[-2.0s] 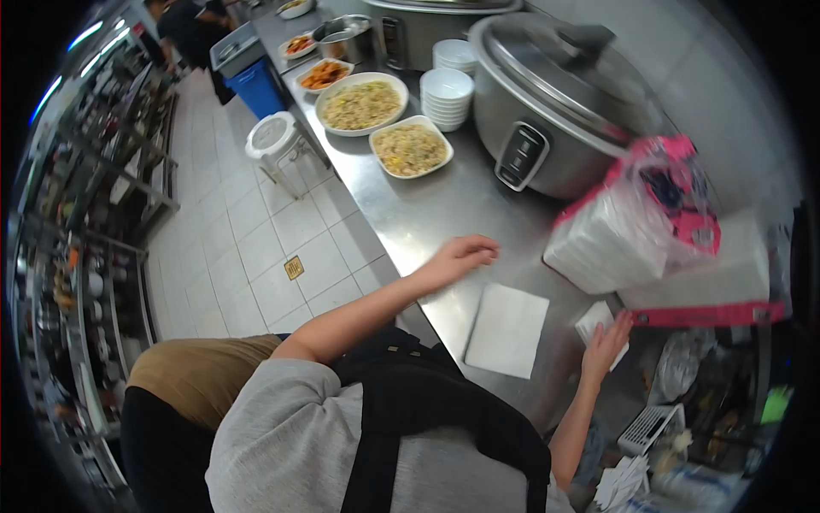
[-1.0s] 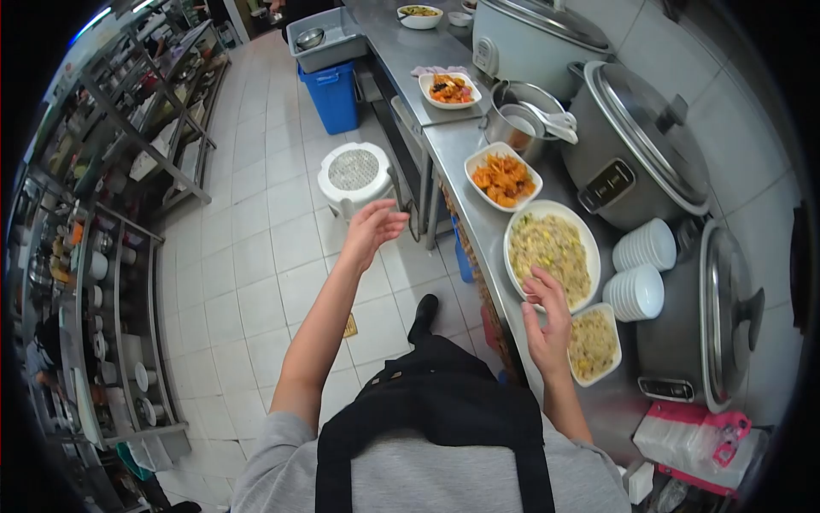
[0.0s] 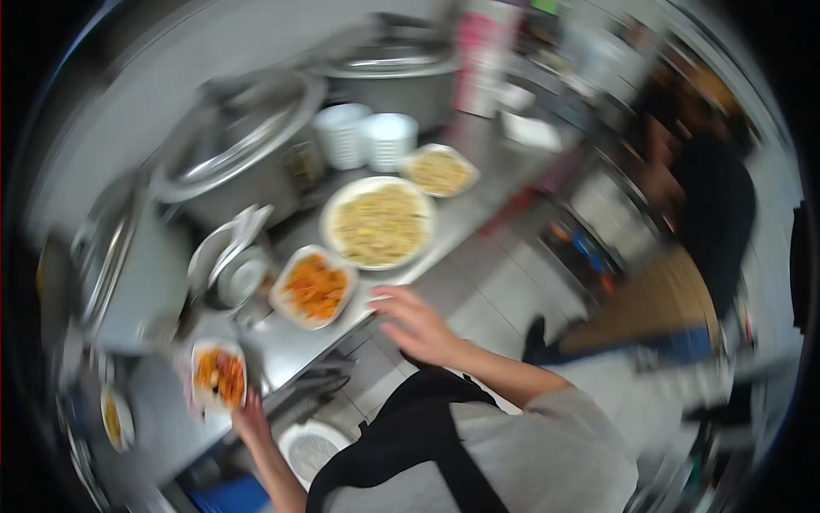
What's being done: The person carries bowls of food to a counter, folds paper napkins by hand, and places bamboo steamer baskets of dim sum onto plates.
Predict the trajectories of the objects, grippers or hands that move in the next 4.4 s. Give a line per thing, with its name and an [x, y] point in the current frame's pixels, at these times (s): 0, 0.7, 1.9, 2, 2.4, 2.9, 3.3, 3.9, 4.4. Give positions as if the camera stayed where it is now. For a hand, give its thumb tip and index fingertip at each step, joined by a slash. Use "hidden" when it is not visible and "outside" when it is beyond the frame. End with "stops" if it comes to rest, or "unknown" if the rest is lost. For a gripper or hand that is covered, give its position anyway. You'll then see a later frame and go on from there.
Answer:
white square bowl of glazed meat with mixed vegetables: [219, 374] [569, 440] [726, 385] [729, 371] [733, 323] [726, 296] [728, 294] stops
left hand: [228, 395]/[233, 383] [540, 457]/[546, 437] [718, 384]/[717, 381] [721, 371]/[719, 367] [728, 330]/[724, 324] [722, 303]/[718, 297] [725, 300]/[720, 296] [727, 295]/[722, 293] [727, 293]/[723, 291]
right hand: [387, 324]/[373, 306] [612, 424]/[593, 414] [725, 401]/[723, 398] [730, 387]/[727, 382] [742, 322]/[739, 320] [733, 277]/[730, 278] [739, 278]/[736, 277] [744, 281]/[741, 280] [750, 285]/[747, 285]

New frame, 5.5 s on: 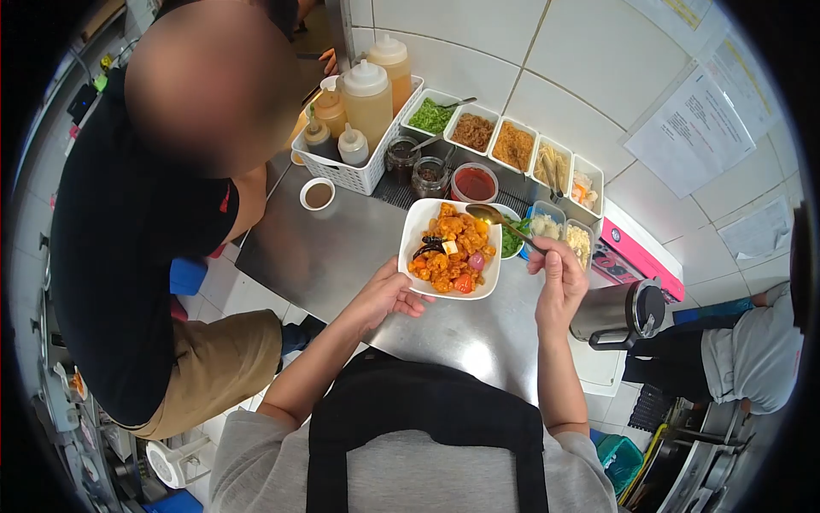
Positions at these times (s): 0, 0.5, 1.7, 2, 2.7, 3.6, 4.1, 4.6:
white square bowl of glazed meat with mixed vegetables: [451, 249] [446, 241] [439, 240] [446, 234] [470, 221] [460, 255] [420, 317] [328, 455]
metal chili oil spoon: [502, 222] [503, 185] hidden hidden hidden hidden hidden hidden
metal garnish spoon: [519, 156] [519, 156] [531, 156] [532, 156] [517, 214] [536, 168] hidden hidden
left hand: [410, 277]/[420, 259] [405, 273]/[414, 253] [399, 272]/[409, 251] [403, 265]/[415, 246] [432, 245]/[441, 233] [422, 294]/[425, 265] [385, 366]/[385, 332] [324, 486]/[316, 454]
right hand: [549, 248]/[537, 239] [520, 187]/[516, 183] [534, 143]/[532, 144] [548, 151]/[541, 150] [545, 218]/[533, 211] [544, 158]/[555, 148] [483, 214]/[432, 210] [325, 412]/[295, 378]

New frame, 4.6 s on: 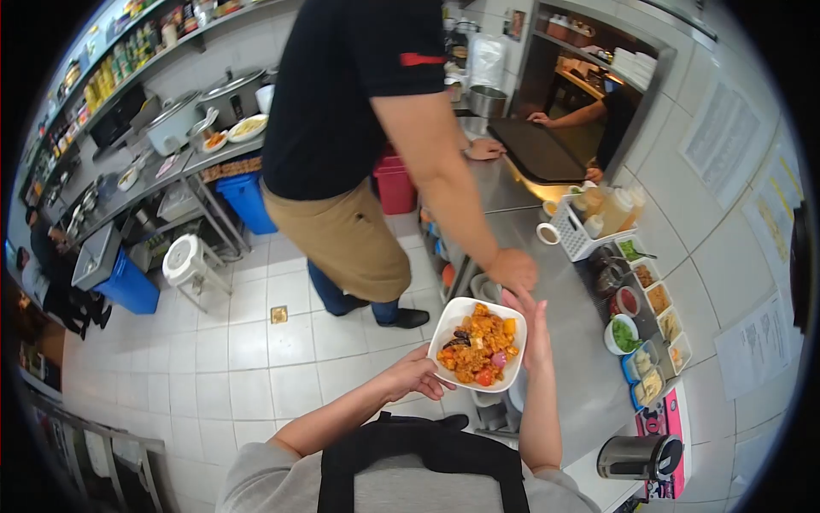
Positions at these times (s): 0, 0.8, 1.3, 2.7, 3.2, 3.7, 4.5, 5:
white square bowl of glazed meat with mixed vegetables: [478, 344] [224, 293] [194, 219] [289, 110] [302, 95] [293, 96] [242, 123] [244, 123]
left hand: [436, 366]/[447, 346] [204, 323]/[213, 309] [177, 238]/[185, 231] [266, 114]/[277, 113] [280, 98]/[289, 97] [274, 100]/[280, 99] [236, 129]/[236, 133] [233, 129]/[234, 133]
right hand: [547, 298]/[517, 283] [256, 248]/[255, 257] [208, 206]/[210, 198] [285, 107]/[296, 106] [300, 93]/[310, 93] [299, 90]/[306, 90] [273, 99]/[277, 101] [277, 102]/[282, 102]

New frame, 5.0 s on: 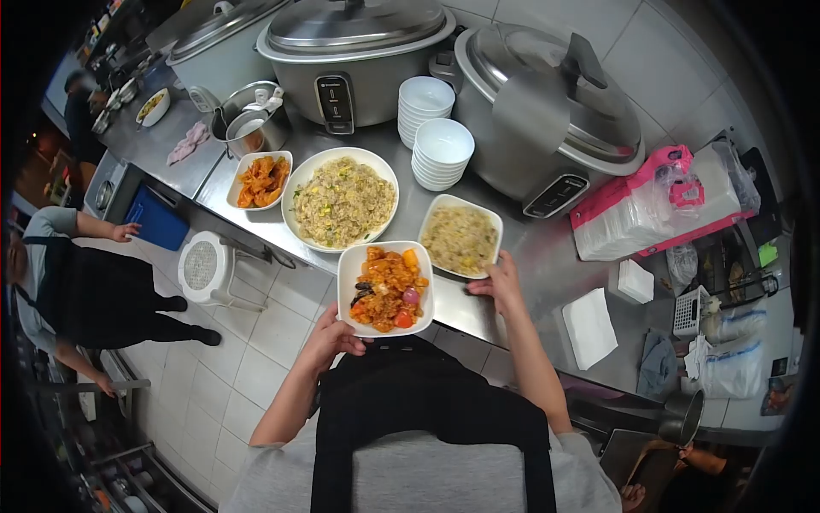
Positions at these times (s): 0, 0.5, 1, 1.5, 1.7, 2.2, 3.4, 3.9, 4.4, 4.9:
white square bowl of glazed meat with mixed vegetables: [386, 289] [363, 278] [304, 268] [350, 260] [361, 266] [362, 282] [542, 269] stops
white square bowl of orange-sauced stir-fry: [260, 181] [260, 181] [260, 181] [260, 181] [260, 181] [260, 181] [260, 181] [258, 182] [389, 266] outside
small square bowl of fried rice: [460, 237] [488, 231] [488, 231] [488, 231] [490, 234] [473, 224] stops
large round plate of fried rice: [341, 199] [341, 199] [357, 201] stops
left hand: [351, 323]/[353, 297] [333, 322]/[340, 295] [278, 309]/[281, 293] [315, 296]/[320, 272] [323, 307]/[331, 282] [325, 322]/[331, 300] [263, 231]/[268, 227] [249, 202]/[260, 201] [333, 276]/[349, 246] outside
right hand: [484, 260]/[490, 248] [464, 246]/[459, 238] [383, 232]/[393, 225] [481, 272]/[479, 266] [509, 264]/[520, 257] [531, 282]/[557, 261] [578, 295]/[577, 286] [445, 301]/[442, 293] [471, 374]/[472, 352] outside

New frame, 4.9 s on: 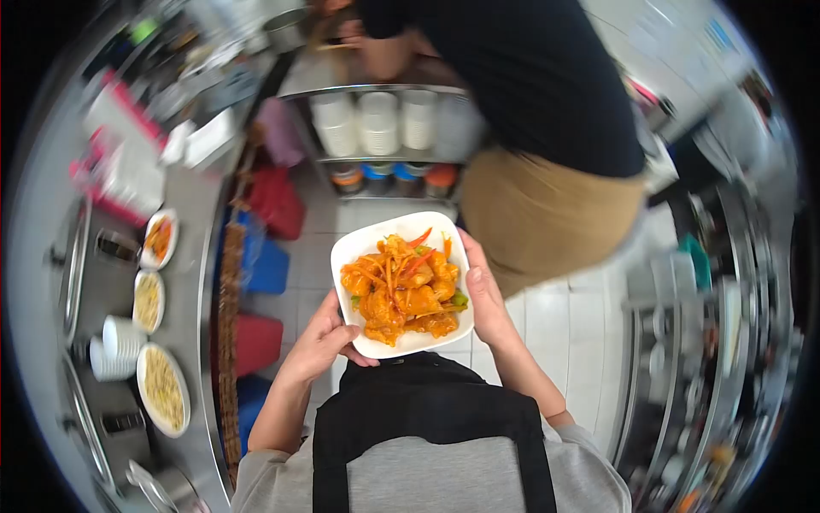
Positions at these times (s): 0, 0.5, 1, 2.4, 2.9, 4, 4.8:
white square bowl of orange-sauced stir-fry: [404, 283] [653, 360] [693, 296] [604, 100] [584, 95] [584, 90] [582, 85]
metal chili oil spoon: hidden hidden hidden [576, 78] [576, 66] [596, 72] [576, 76]
left hand: [358, 326]/[358, 278] [625, 347]/[620, 332] [672, 297]/[665, 282] [601, 116]/[583, 110] [583, 109]/[563, 106] [581, 101]/[564, 101] [579, 98]/[563, 96]
right hand: [475, 264]/[455, 227] [670, 379]/[659, 357] [704, 313]/[692, 300] [580, 76]/[578, 75] [581, 61]/[578, 62] [605, 69]/[600, 70] [580, 71]/[577, 72]

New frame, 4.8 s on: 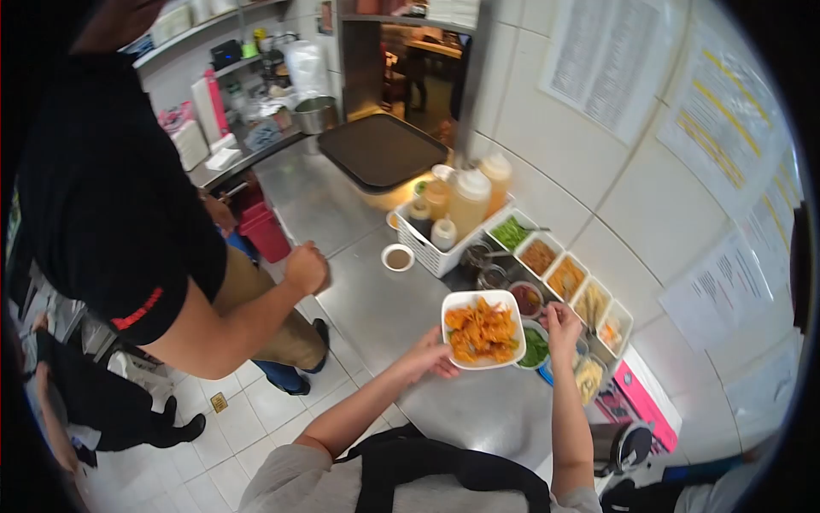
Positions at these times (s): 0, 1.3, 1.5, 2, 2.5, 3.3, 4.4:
white square bowl of orange-sauced stir-fry: [483, 330] [460, 345] [474, 340] [514, 318] [523, 320] [461, 334] [171, 253]
metal garnish spoon: hidden [574, 292] [571, 294] [589, 301] [562, 312] [569, 282] hidden
left hand: [451, 345]/[448, 323] [426, 371]/[424, 343] [438, 364]/[438, 339] [482, 334]/[481, 312] [495, 335]/[493, 315] [429, 360]/[426, 332] [164, 276]/[167, 272]
right hand: [552, 300]/[550, 299] [577, 292]/[577, 291] [576, 291]/[575, 290] [609, 313]/[604, 306] [581, 341]/[577, 334] [567, 281]/[576, 278] [203, 202]/[206, 212]

